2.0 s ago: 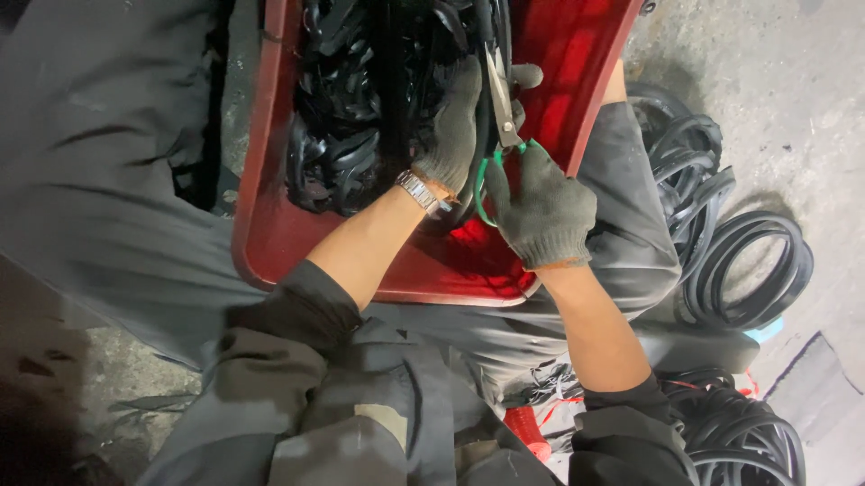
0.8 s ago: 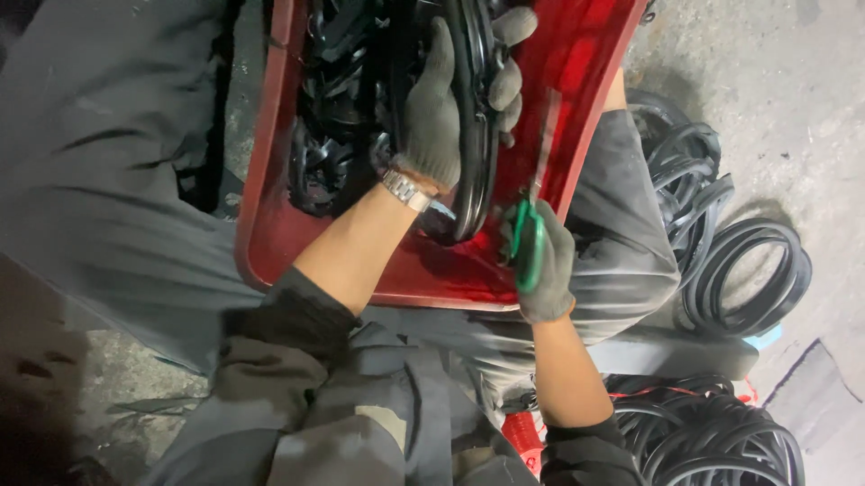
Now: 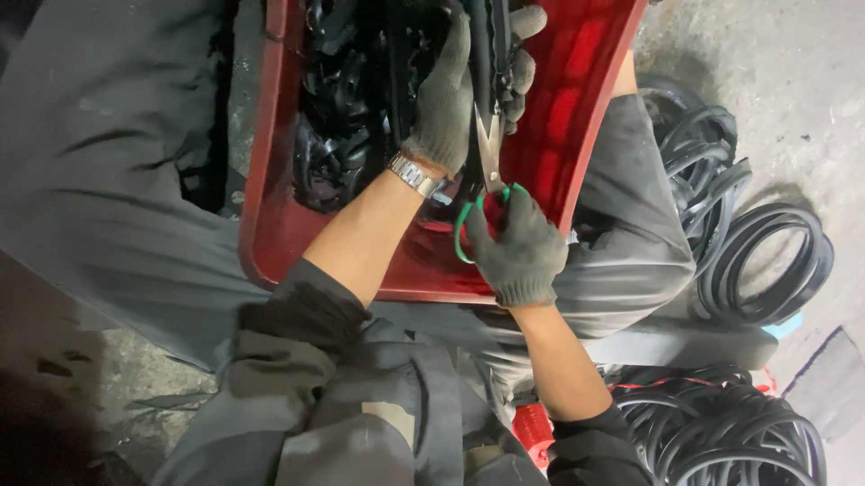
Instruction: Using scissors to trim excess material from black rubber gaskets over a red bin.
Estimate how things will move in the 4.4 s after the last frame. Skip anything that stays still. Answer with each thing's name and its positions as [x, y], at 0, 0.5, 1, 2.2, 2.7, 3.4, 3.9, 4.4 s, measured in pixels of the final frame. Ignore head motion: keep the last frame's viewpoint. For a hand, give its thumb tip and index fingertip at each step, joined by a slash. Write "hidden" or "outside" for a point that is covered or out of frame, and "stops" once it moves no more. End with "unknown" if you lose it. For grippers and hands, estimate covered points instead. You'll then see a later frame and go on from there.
green-handled scissors: [493, 178] [496, 155] [502, 152] [507, 135] [497, 175] [495, 154] [501, 141] [500, 143]
black rubber ring gasket: [487, 84] [485, 83] [484, 90] [485, 99] [482, 95] [483, 98] stops
left hand: [455, 17]/[538, 24] [453, 28]/[530, 21] [456, 31]/[523, 31] [462, 54]/[525, 57] [450, 30]/[520, 22] [459, 41]/[520, 32] [461, 55]/[510, 56] [469, 54]/[524, 55]
right hand: [473, 204]/[503, 195] [472, 186]/[506, 178] [483, 185]/[507, 184] [489, 168]/[515, 172] [481, 203]/[507, 203] [473, 187]/[509, 185] [483, 180]/[504, 179] [479, 175]/[513, 174]

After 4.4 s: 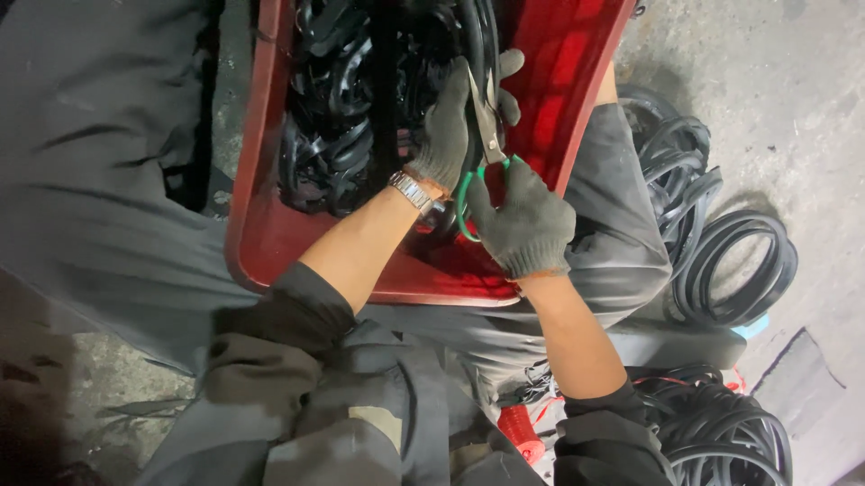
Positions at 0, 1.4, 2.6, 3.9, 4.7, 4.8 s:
green-handled scissors: [492, 146] [490, 133] [497, 175] [498, 149] [544, 123] [570, 130]
black rubber ring gasket: [477, 105] [475, 104] [489, 93] [488, 99] [482, 115] [484, 116]
left hand: [462, 59]/[515, 60] [461, 59]/[513, 56] [461, 29]/[519, 70] [469, 49]/[526, 38] [467, 55]/[524, 63] [469, 56]/[530, 69]
right hand: [471, 178]/[504, 177] [472, 166]/[505, 160] [476, 203]/[505, 198] [473, 183]/[502, 178] [536, 157]/[538, 170] [558, 157]/[544, 172]

